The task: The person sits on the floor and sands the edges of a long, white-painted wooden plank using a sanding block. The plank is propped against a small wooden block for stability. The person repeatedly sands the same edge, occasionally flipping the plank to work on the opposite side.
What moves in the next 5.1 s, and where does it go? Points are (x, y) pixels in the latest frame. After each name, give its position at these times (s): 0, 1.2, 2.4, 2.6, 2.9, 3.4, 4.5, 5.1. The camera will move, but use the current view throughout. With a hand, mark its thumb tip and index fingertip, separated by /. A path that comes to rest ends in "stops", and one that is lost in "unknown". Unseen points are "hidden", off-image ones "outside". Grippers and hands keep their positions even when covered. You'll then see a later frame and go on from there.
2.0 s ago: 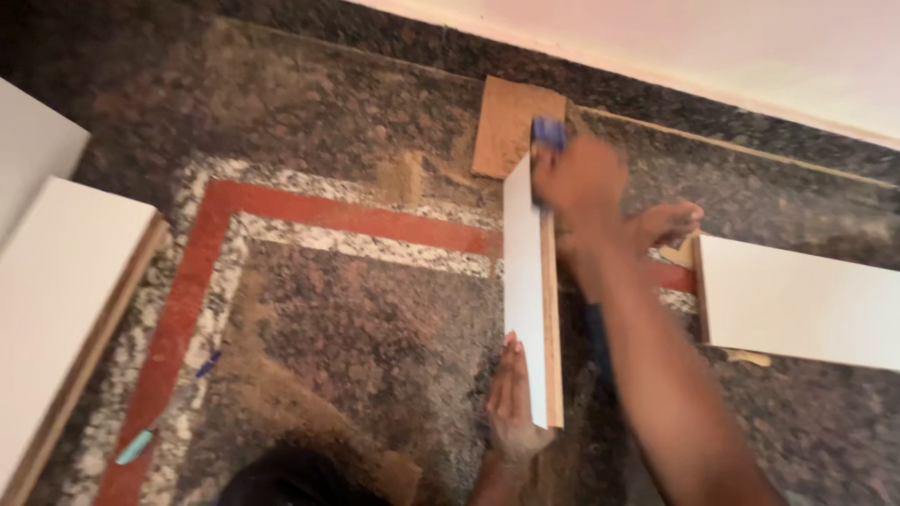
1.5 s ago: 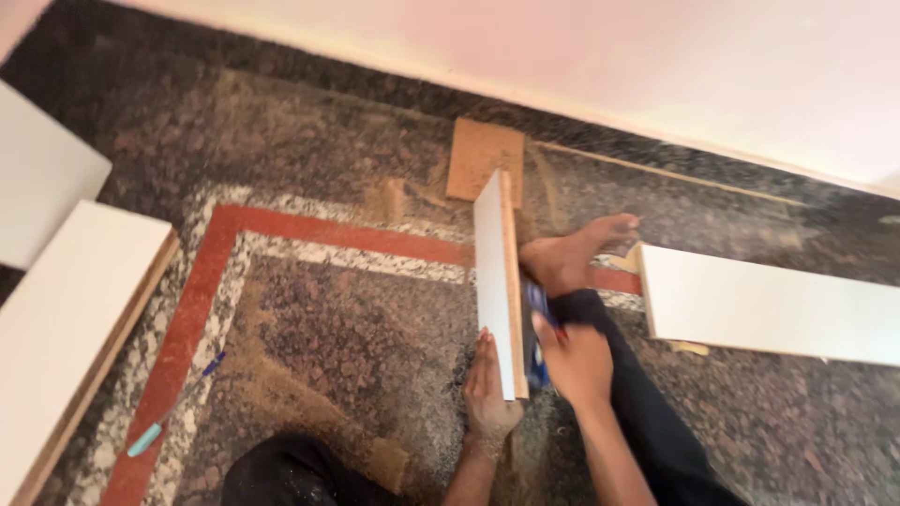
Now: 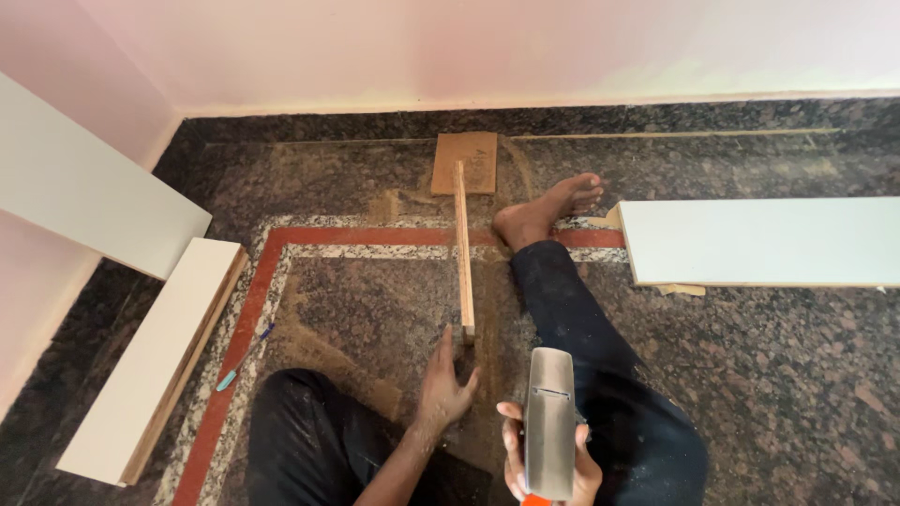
blue metal hand plane: (550, 424) (511, 410) (423, 296) (426, 296) (430, 292) (436, 240) (430, 255) (430, 256)
short white laminated plank: (464, 253) (439, 246) (429, 239) (433, 239) (435, 235) (428, 243) stops
left hand: (477, 367)/(444, 323) (442, 308)/(429, 283) stops
right hand: (586, 425)/(509, 405) (536, 393)/(500, 387) (409, 310)/(436, 300) (412, 311)/(436, 302) (416, 306)/(436, 305) (426, 251)/(445, 257) (419, 262)/(442, 260) (422, 275)/(440, 263)

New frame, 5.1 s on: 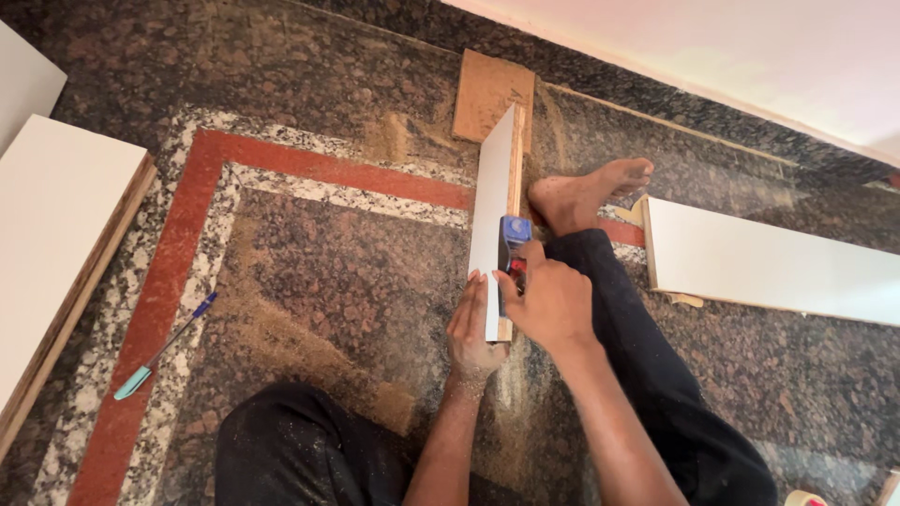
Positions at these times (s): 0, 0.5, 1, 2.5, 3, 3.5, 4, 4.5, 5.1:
blue metal hand plane: (515, 250) (515, 254) (506, 273) (520, 225) (515, 113) (518, 120) (513, 231) (516, 231) (506, 226)
right hand: (501, 275)/(526, 261) (500, 263)/(522, 263) (488, 295)/(509, 295) (515, 225)/(528, 226) (508, 108)/(522, 110) (512, 125)/(527, 124) (508, 241)/(521, 241) (511, 241)/(524, 238) (495, 239)/(509, 236)

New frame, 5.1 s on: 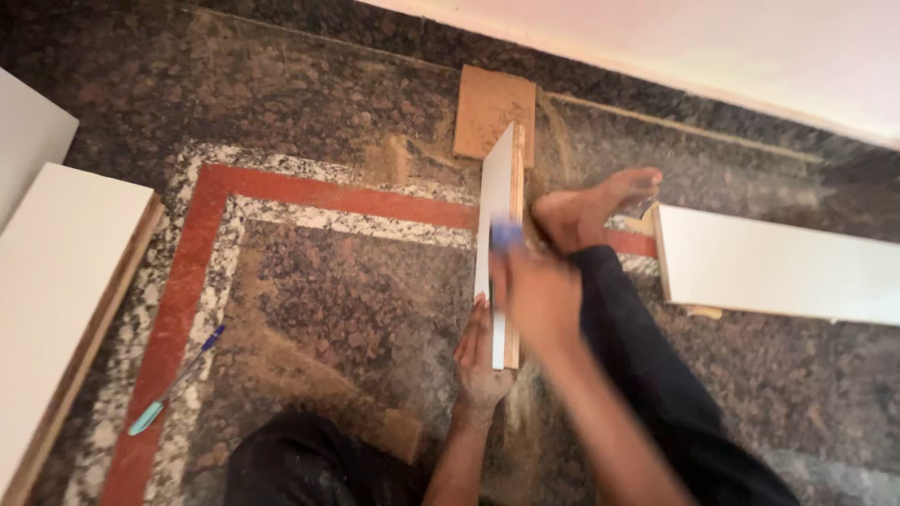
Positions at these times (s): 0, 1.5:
blue metal hand plane: (505, 250) (511, 271)
right hand: (493, 263)/(509, 260) (500, 289)/(511, 282)

